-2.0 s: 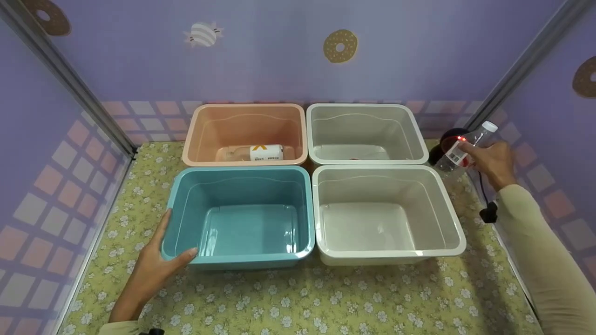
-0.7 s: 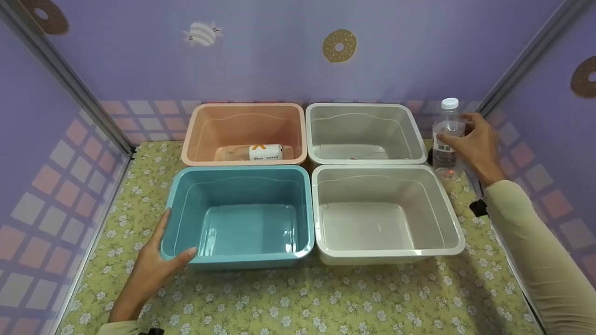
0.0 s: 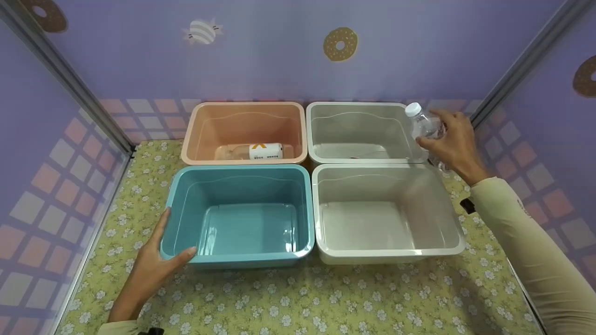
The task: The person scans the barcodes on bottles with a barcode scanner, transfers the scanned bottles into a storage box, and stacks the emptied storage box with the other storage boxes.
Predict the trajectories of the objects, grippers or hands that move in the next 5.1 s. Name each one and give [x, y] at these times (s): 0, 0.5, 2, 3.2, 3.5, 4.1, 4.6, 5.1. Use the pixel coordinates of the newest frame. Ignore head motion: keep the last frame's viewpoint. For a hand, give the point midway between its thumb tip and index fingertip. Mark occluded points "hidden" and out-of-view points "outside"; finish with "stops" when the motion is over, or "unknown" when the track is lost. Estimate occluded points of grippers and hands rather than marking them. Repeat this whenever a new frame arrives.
clear plastic bottle with white cap: [431, 139] [408, 131] [367, 142] [364, 142] [363, 143] [363, 144] [350, 151] [350, 151]
right hand: [420, 122] [401, 124] [361, 139] [359, 140] [358, 141] [358, 141] [365, 139] [374, 138]

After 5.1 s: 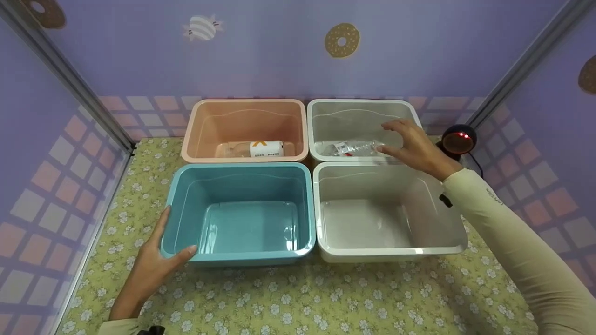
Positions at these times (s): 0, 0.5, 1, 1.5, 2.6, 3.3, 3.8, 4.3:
right hand: [376, 135] [397, 137] [412, 149] [421, 158] [429, 182] [436, 196] [444, 208] [448, 217]

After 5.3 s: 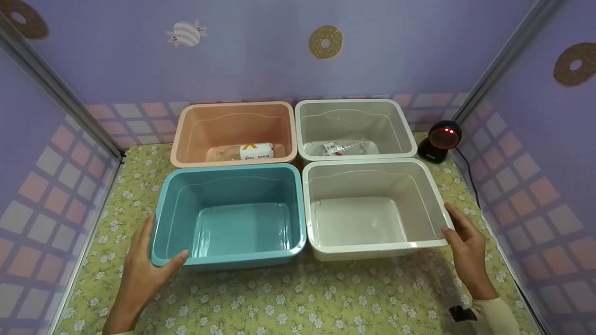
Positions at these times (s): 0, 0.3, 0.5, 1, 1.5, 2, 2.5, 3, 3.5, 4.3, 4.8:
left hand: [168, 227] [175, 227] [181, 228] [196, 223] [231, 222] [269, 222] [303, 225] [334, 228] [346, 229] [341, 225] [340, 224]
right hand: [442, 211] [443, 210] [443, 210] [447, 211] [456, 212] [459, 211] [465, 212] [466, 213] [464, 217] [462, 221] [459, 222]

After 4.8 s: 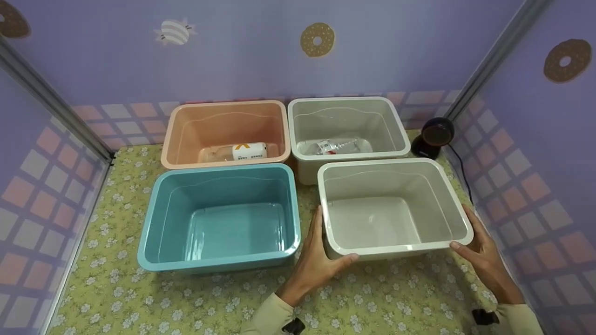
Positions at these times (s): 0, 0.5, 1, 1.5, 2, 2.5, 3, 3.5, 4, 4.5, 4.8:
white plastic storage box: [392, 207] [393, 206] [397, 209] [400, 207] [403, 202] [403, 200] [401, 195] [398, 191] [389, 190] [362, 189] [342, 188]
left hand: [334, 223] [334, 224] [334, 224] [333, 221] [327, 216] [317, 209] [311, 203] [303, 195] [285, 189] [257, 190] [241, 192]
right hand: [453, 219] [454, 224] [461, 224] [466, 222] [473, 220] [477, 216] [477, 211] [478, 204] [466, 196] [444, 194] [431, 193]

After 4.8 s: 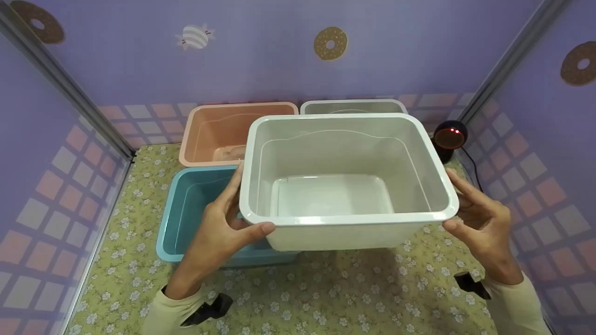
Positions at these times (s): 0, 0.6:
white plastic storage box: [345, 175] [306, 174]
left hand: [253, 188] [216, 189]
right hand: [440, 194] [404, 186]

